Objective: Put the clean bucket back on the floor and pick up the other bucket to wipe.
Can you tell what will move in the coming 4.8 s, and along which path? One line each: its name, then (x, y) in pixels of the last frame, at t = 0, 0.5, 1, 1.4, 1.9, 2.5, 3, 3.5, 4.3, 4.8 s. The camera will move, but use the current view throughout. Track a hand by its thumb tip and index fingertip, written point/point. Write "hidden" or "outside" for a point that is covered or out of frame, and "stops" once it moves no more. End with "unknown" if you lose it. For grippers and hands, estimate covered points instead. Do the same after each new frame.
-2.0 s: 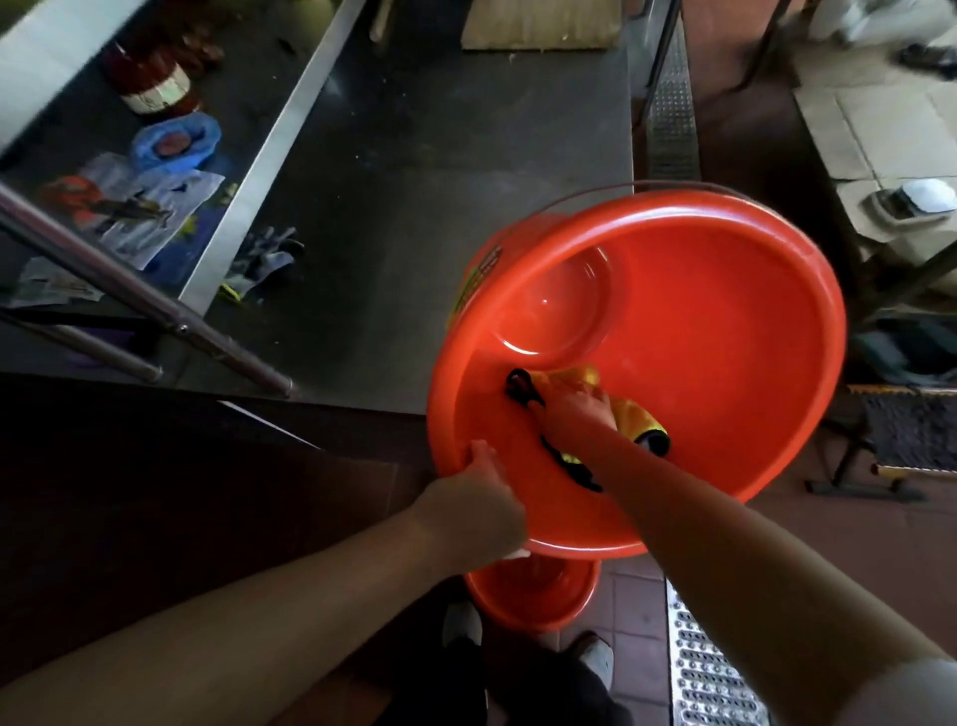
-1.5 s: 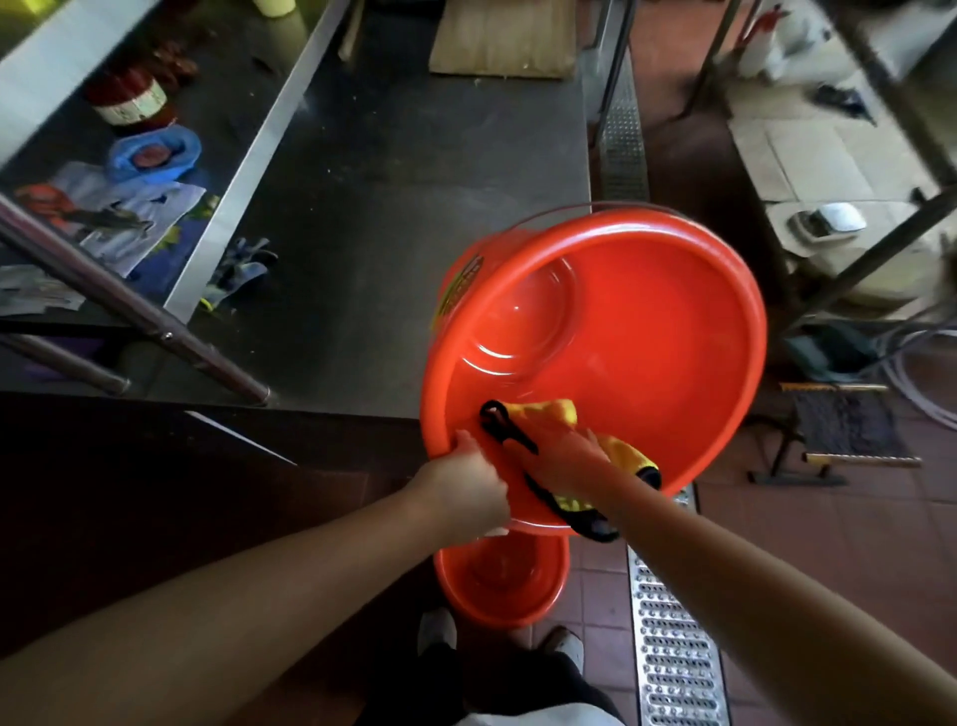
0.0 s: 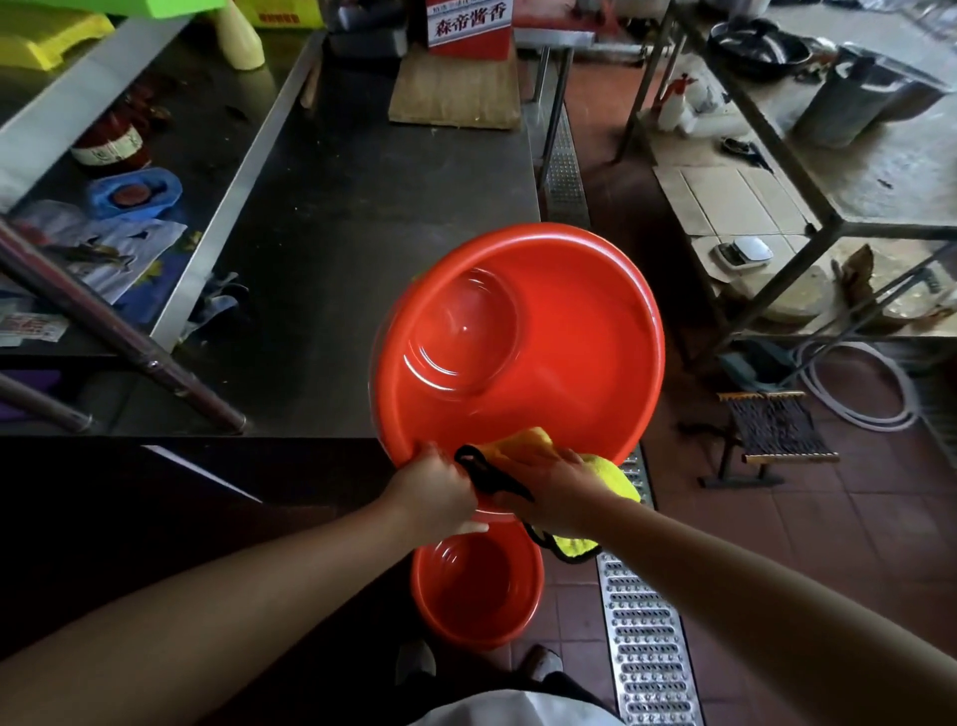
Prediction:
red plastic bucket with wire handle: (517, 364) (512, 373) (514, 364) (527, 373) (526, 369) (519, 364) (535, 352) (524, 361) (492, 373) (521, 356)
yellow cloth with black trim: (556, 489) (555, 458) (520, 441) (494, 436) (507, 420) (558, 484) (507, 419) (521, 456) (569, 460) (566, 463)
left hand: (478, 532)/(429, 488) (476, 524)/(437, 475) (475, 510)/(448, 460) (464, 519)/(435, 473) (454, 511)/(433, 463) (473, 524)/(439, 471) (483, 498)/(464, 477) (472, 512)/(442, 486) (411, 510)/(396, 450) (499, 509)/(462, 443)
right hand: (496, 493)/(489, 451) (501, 449)/(493, 416) (467, 434)/(462, 409) (446, 431)/(441, 404) (460, 415)/(458, 393) (500, 477)/(499, 442) (457, 411)/(458, 397) (462, 446)/(459, 422) (577, 528)/(538, 471) (527, 507)/(510, 447)

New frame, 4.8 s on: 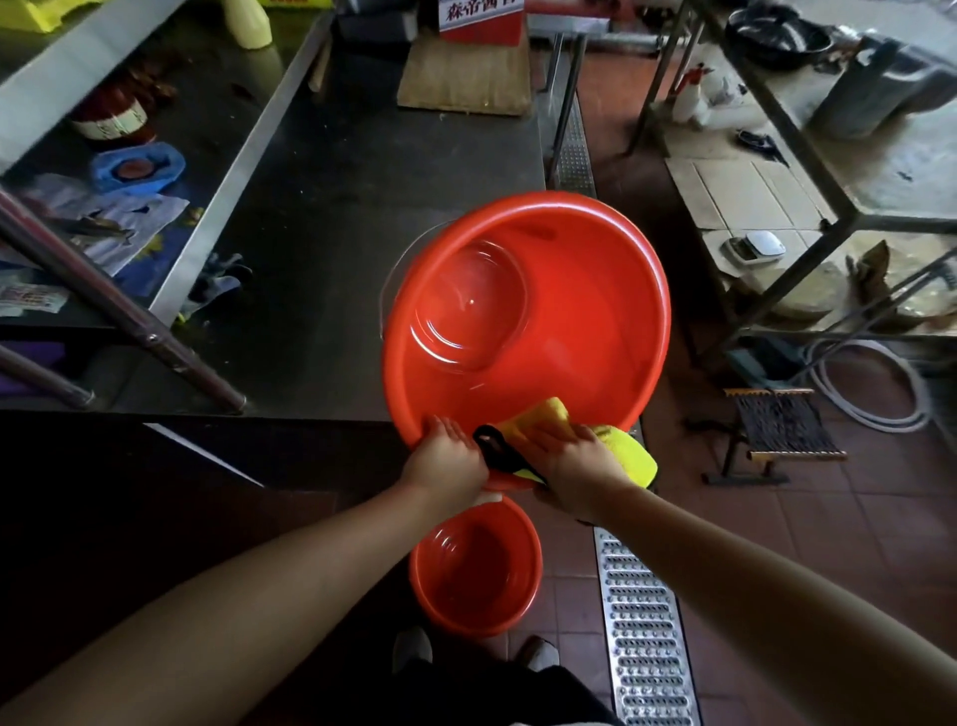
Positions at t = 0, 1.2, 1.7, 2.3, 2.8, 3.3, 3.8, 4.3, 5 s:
red plastic bucket with wire handle: (525, 338) (519, 352) (517, 362) (527, 359) (522, 370) (525, 370) (534, 353) (504, 338) (499, 326)
yellow cloth with black trim: (568, 448) (555, 431) (507, 443) (508, 403) (519, 456) (533, 478) (501, 407) (536, 466) (559, 431)
left hand: (498, 491)/(462, 425) (482, 501)/(449, 462) (455, 497)/(436, 450) (414, 508)/(404, 477) (409, 503)/(397, 472) (431, 486)/(426, 456) (425, 491)/(415, 459) (454, 503)/(411, 479) (387, 445)/(382, 393)
right hand: (527, 491)/(512, 430) (505, 423)/(499, 400) (455, 432)/(450, 401) (460, 400)/(462, 376) (465, 447)/(468, 418) (475, 457)/(479, 427) (453, 397)/(456, 379) (466, 448)/(474, 443) (529, 470)/(506, 429)

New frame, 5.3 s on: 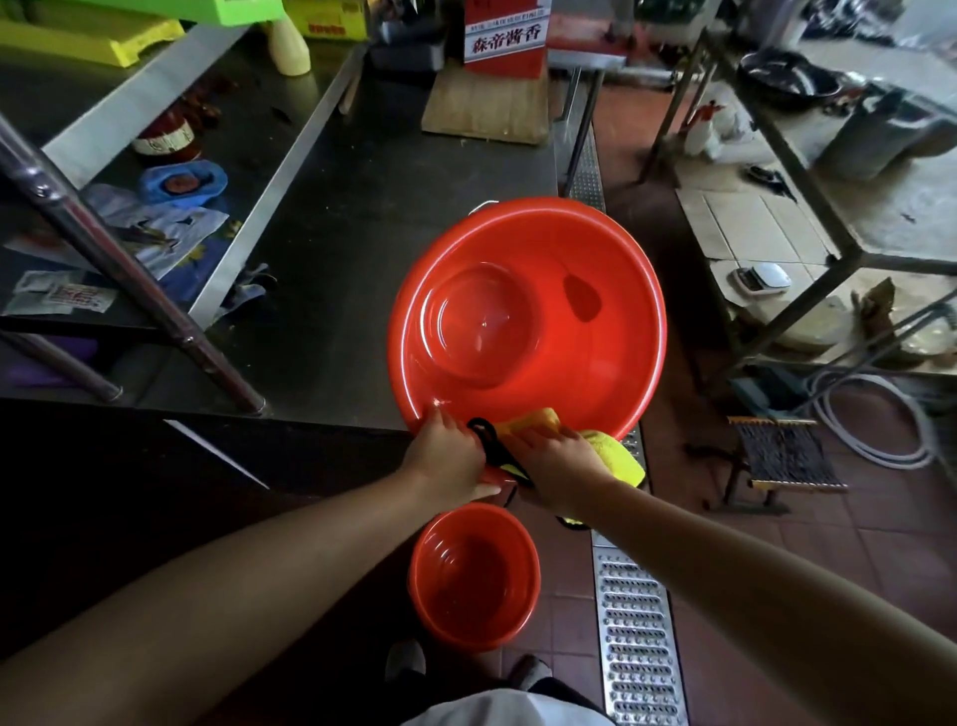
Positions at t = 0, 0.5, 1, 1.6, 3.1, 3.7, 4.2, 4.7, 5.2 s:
red plastic bucket with wire handle: (526, 338) (533, 364) (537, 381) (549, 389) (544, 383) (553, 375) (540, 371) (522, 367) (542, 360)
yellow cloth with black trim: (559, 460) (551, 472) (541, 470) (519, 455) (542, 494) (512, 424) (550, 495) (580, 463) (569, 483)
left hand: (496, 491)/(450, 445) (490, 511)/(451, 477) (453, 491)/(450, 467) (443, 498)/(437, 468) (478, 510)/(450, 469) (437, 498)/(429, 473) (475, 516)/(445, 469) (428, 460)/(430, 403) (504, 514)/(458, 466)
right hand: (508, 488)/(504, 437) (489, 454)/(494, 435) (488, 455)/(482, 422) (471, 439)/(472, 415) (493, 464)/(497, 437) (469, 410)/(471, 394) (500, 539)/(496, 450) (572, 520)/(546, 466) (516, 481)/(511, 442)

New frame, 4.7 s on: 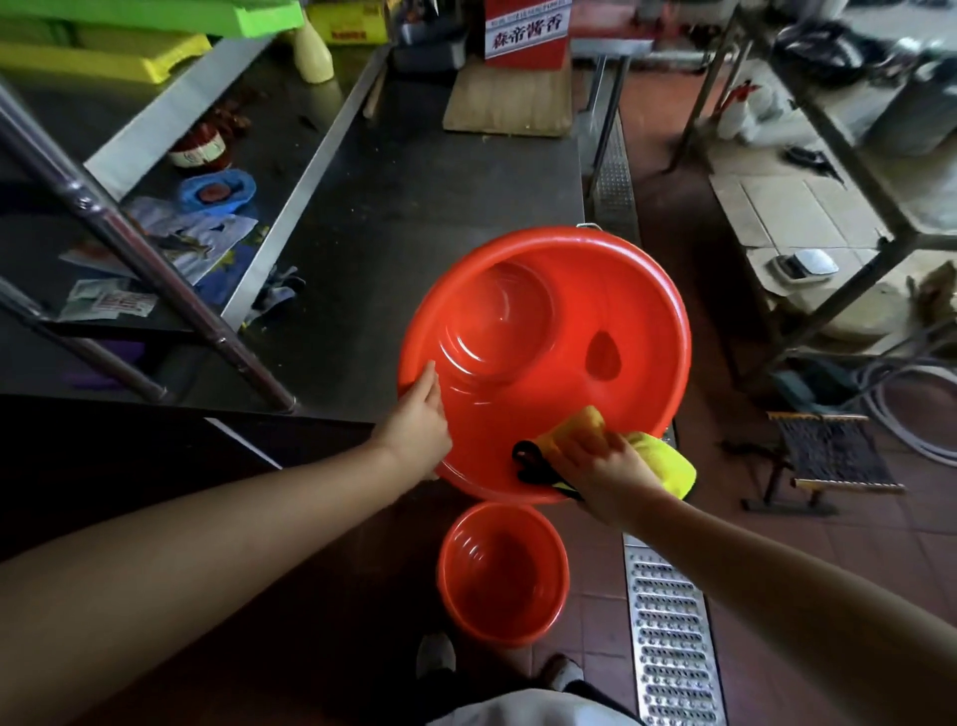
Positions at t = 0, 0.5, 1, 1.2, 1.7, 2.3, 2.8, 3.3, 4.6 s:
red plastic bucket with wire handle: (543, 362) (563, 354) (565, 380) (567, 377) (566, 379) (574, 385) (568, 380) (564, 385) (562, 376)
yellow cloth with black trim: (604, 460) (593, 479) (556, 495) (592, 467) (543, 464) (565, 431) (537, 438) (572, 510) (552, 502)
left hand: (449, 456)/(450, 400) (526, 511)/(479, 463) (500, 520)/(471, 484) (500, 526)/(474, 485) (468, 524)/(446, 478) (464, 506)/(460, 470) (450, 503)/(447, 473) (502, 518)/(469, 454) (486, 514)/(464, 468)
right hand: (597, 518)/(569, 463) (538, 478)/(533, 439) (501, 468)/(496, 436) (534, 447)/(535, 423) (487, 445)/(480, 417) (525, 418)/(525, 402) (493, 419)/(494, 402) (519, 480)/(522, 449) (494, 488)/(508, 443)

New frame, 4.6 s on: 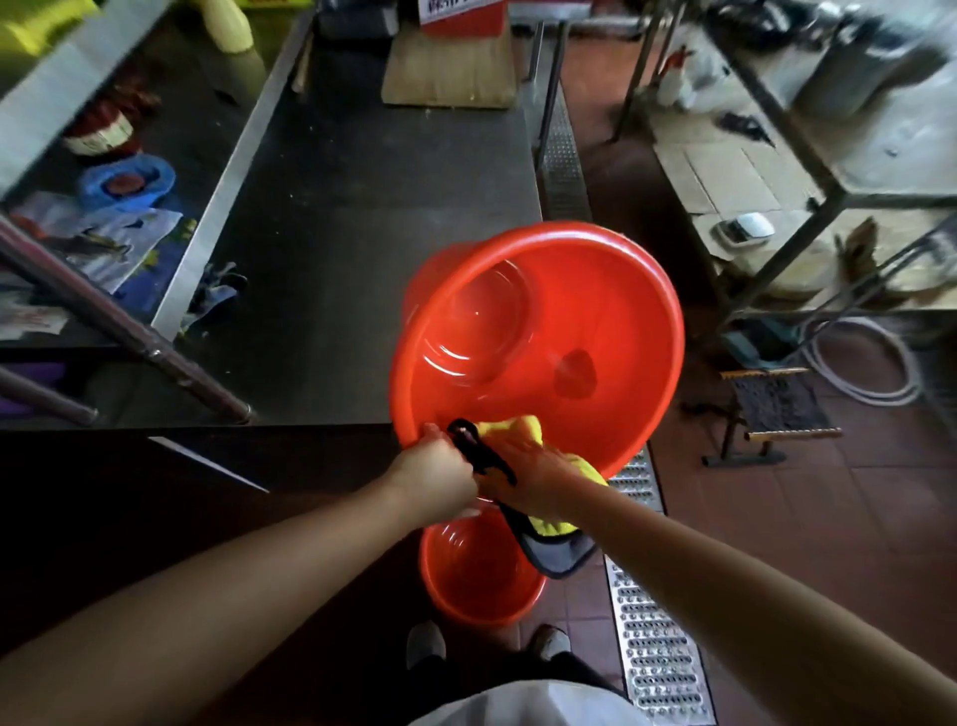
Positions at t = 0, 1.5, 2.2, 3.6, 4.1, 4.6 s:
red plastic bucket with wire handle: (534, 359) (522, 363) (529, 364) (530, 372) (533, 370) (512, 335)
yellow cloth with black trim: (534, 488) (551, 452) (546, 427) (538, 491) (508, 420) (468, 342)
left hand: (469, 509)/(441, 464) (444, 503)/(429, 481) (433, 498)/(425, 477) (461, 510)/(445, 466) (439, 517)/(432, 483) (474, 508)/(430, 476)
right hand: (474, 481)/(484, 432) (486, 431)/(496, 409) (498, 415)/(499, 393) (489, 469)/(494, 437) (479, 406)/(468, 394) (435, 343)/(436, 298)

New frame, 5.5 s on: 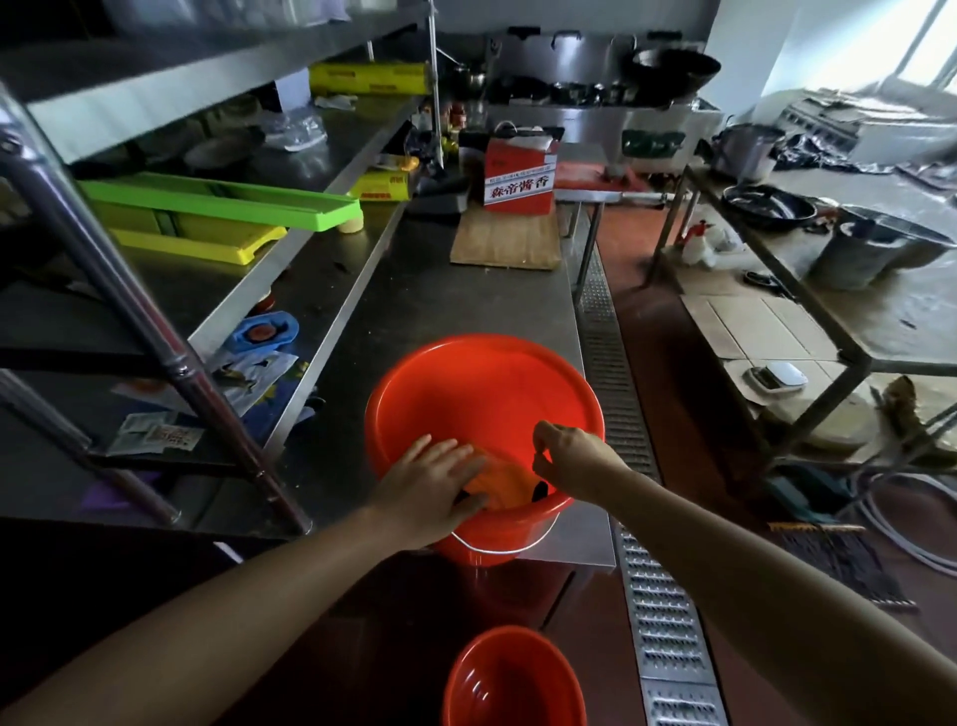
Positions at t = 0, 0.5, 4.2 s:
red plastic bucket with wire handle: (484, 442) (490, 433) (474, 423)
yellow cloth with black trim: (501, 482) (486, 481) (470, 488)
left hand: (487, 495)/(485, 453) (449, 442)/(446, 405) (415, 386)/(414, 367)
right hand: (537, 456)/(541, 449) (479, 470)/(465, 430) (442, 490)/(442, 485)

